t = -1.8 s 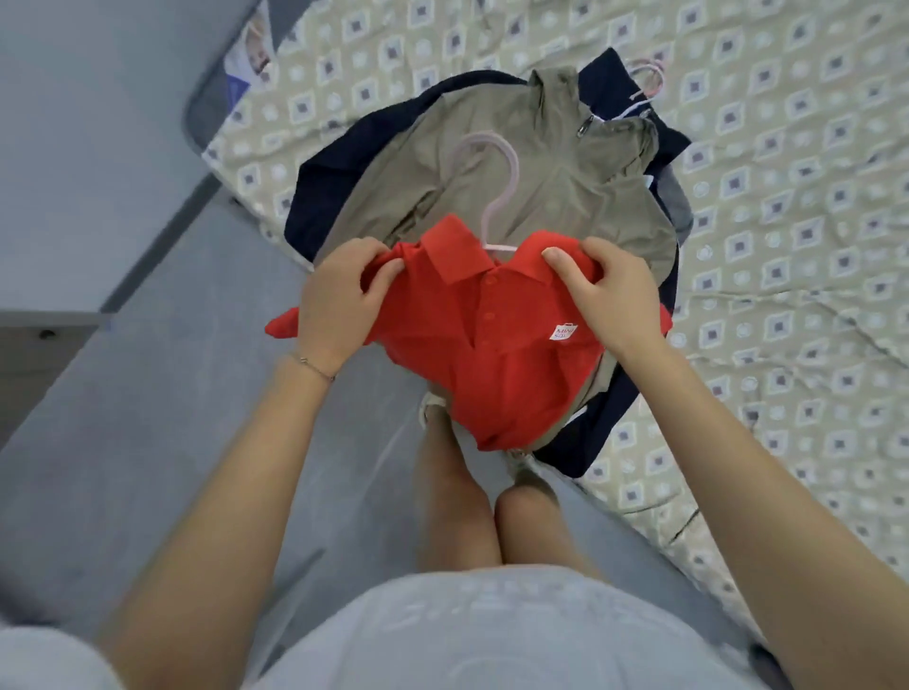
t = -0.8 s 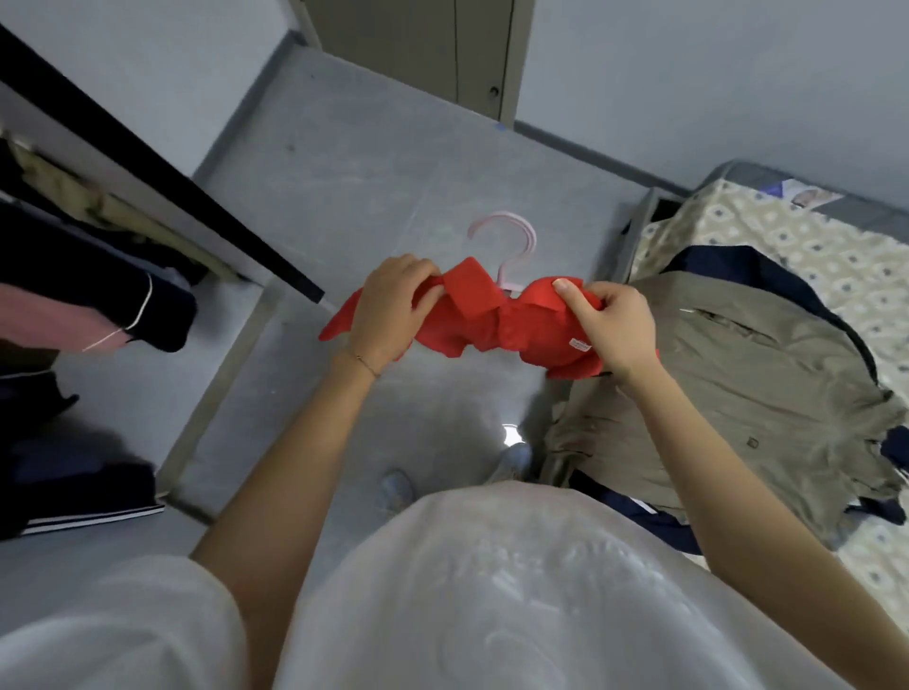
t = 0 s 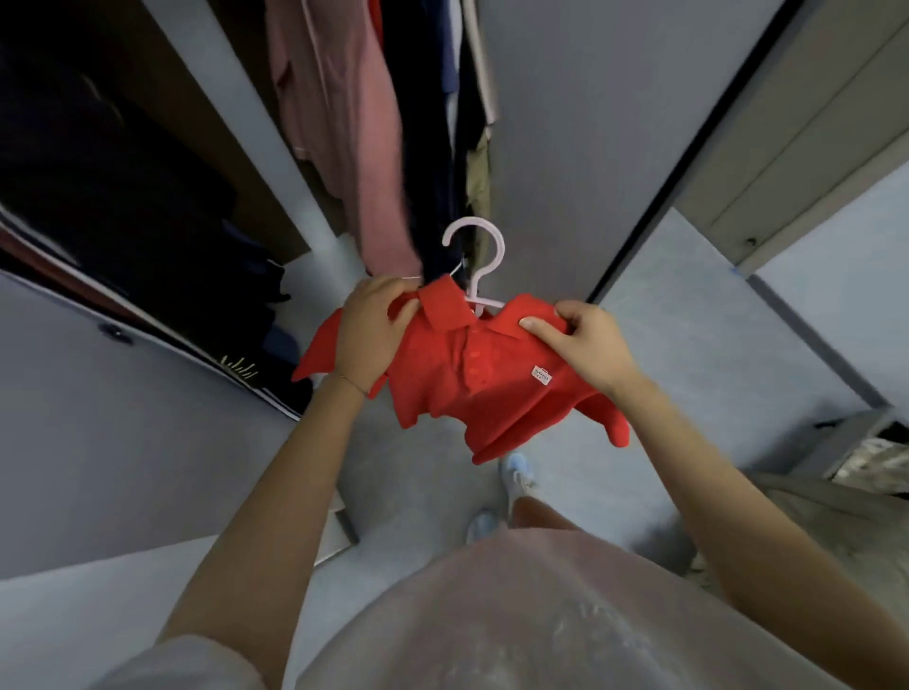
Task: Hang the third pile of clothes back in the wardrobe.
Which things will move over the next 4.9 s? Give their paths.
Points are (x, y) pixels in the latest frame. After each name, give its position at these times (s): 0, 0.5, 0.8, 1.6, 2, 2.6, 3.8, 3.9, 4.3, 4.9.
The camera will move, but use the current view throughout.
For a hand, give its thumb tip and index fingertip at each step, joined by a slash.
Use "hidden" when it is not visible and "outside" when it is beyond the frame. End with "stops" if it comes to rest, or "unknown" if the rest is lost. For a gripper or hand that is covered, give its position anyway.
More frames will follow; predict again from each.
red polo shirt on a hanger: (476, 370) (375, 296) (356, 249) (247, 84) (234, 36) (294, 33) (310, 26) stops
left hand: (414, 298)/(419, 292) (273, 230)/(278, 226) (237, 184)/(238, 185) (184, 76)/(147, 43) (187, 65)/(153, 32) (208, 60)/(179, 27) (324, 90)/(304, 47) (339, 119)/(319, 77) (396, 200)/(392, 150) (578, 373)/(593, 330)
right hand: (521, 319)/(571, 338) (376, 208)/(423, 220) (332, 156)/(364, 173) outside outside outside (365, 70)/(392, 37) (388, 115)/(422, 78) (444, 215)/(485, 186) (620, 412)/(674, 400)

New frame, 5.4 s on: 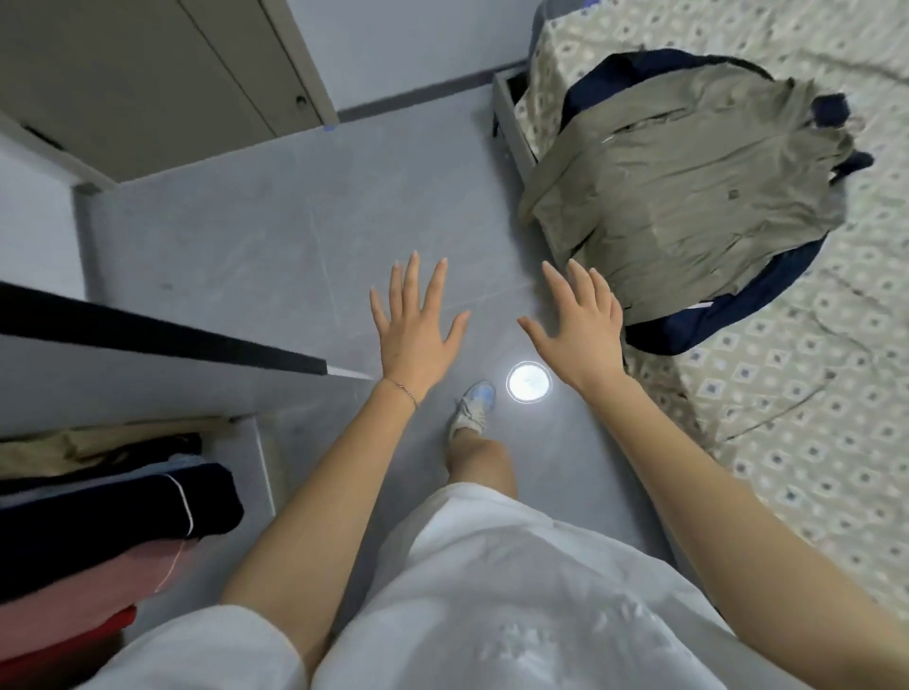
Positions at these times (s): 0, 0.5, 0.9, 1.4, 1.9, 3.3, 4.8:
khaki jacket on a hanger: (689, 185) (689, 185) (689, 185) (689, 185) (689, 185) (708, 180) (438, 379)
left hand: (462, 311)/(437, 265) (576, 214)/(568, 175) (669, 146)/(661, 113) (722, 133)/(716, 108) (734, 139)/(744, 116) (755, 70)/(732, 78) (347, 437)/(353, 452)
right hand: (525, 316)/(551, 265) (650, 229)/(693, 202) (719, 182)/(757, 167) (765, 147)/(797, 145) (771, 160)/(813, 160) (819, 119)/(813, 147) (443, 329)/(468, 325)

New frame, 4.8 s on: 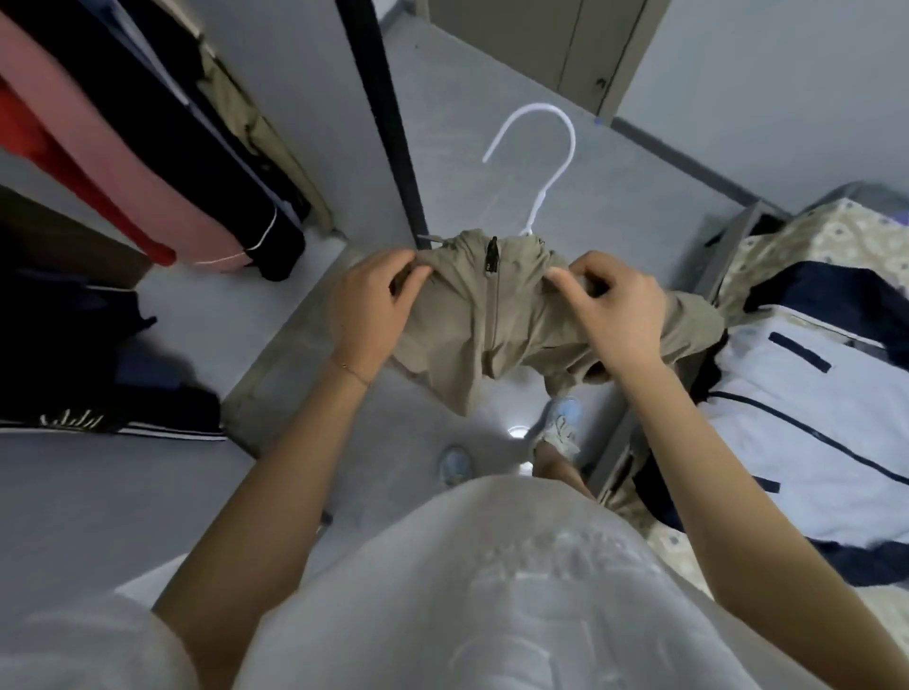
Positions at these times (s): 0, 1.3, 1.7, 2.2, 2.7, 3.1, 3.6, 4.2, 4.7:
khaki jacket on a hanger: (497, 320) (145, 302) (62, 267) outside outside outside outside outside outside
left hand: (422, 261)/(411, 279) outside outside outside outside outside outside outside outside
right hand: (554, 262)/(568, 287) (16, 230)/(62, 236) outside outside outside outside outside outside outside

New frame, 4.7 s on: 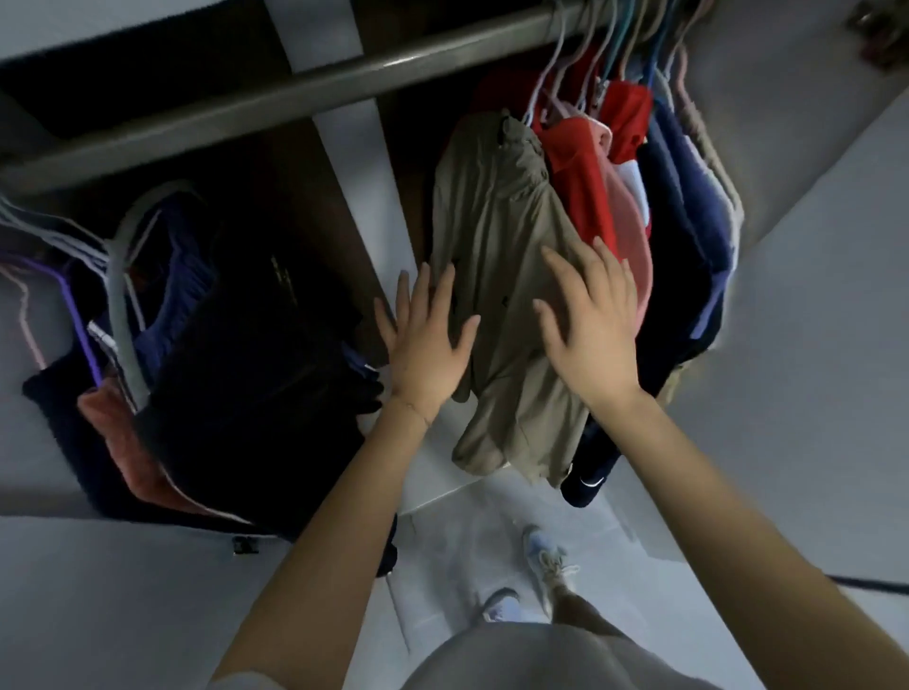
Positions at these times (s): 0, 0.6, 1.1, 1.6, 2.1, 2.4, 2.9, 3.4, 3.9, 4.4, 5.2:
left hand: (475, 314)/(447, 271) (665, 476)/(668, 414) outside/(897, 685) outside outside outside outside outside outside outside outside
right hand: (545, 301)/(553, 252) (722, 530)/(766, 497) outside outside outside outside outside outside outside outside outside

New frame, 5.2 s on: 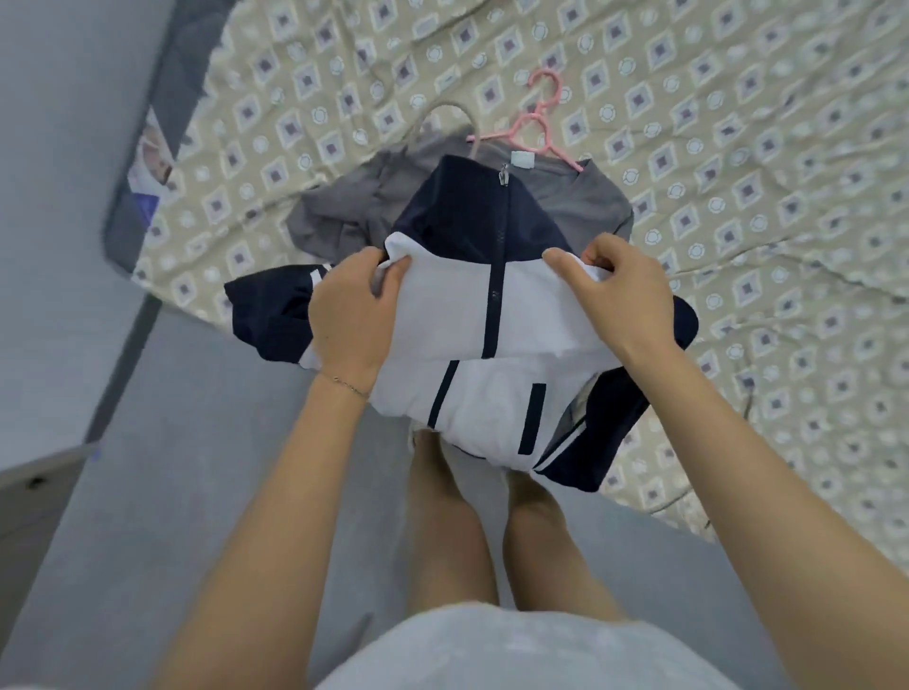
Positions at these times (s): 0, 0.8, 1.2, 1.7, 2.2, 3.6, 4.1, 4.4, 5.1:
navy and white jacket on a hanger: (483, 327) (328, 662) outside outside outside outside outside outside outside
left hand: (395, 258)/(375, 297) outside outside outside outside outside outside outside outside
right hand: (550, 248)/(595, 281) outside/(310, 689) outside outside outside outside outside outside outside

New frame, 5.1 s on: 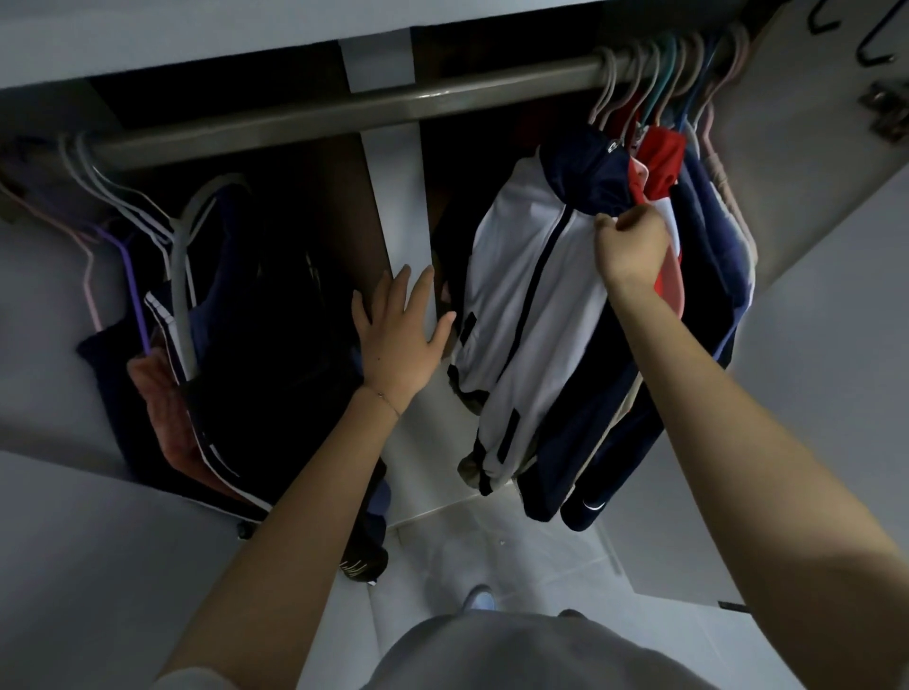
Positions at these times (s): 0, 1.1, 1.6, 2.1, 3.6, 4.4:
left hand: (450, 311)/(424, 270) (633, 498)/(624, 438) outside outside outside outside
right hand: (606, 216)/(613, 229) (700, 540)/(742, 495) outside outside outside outside

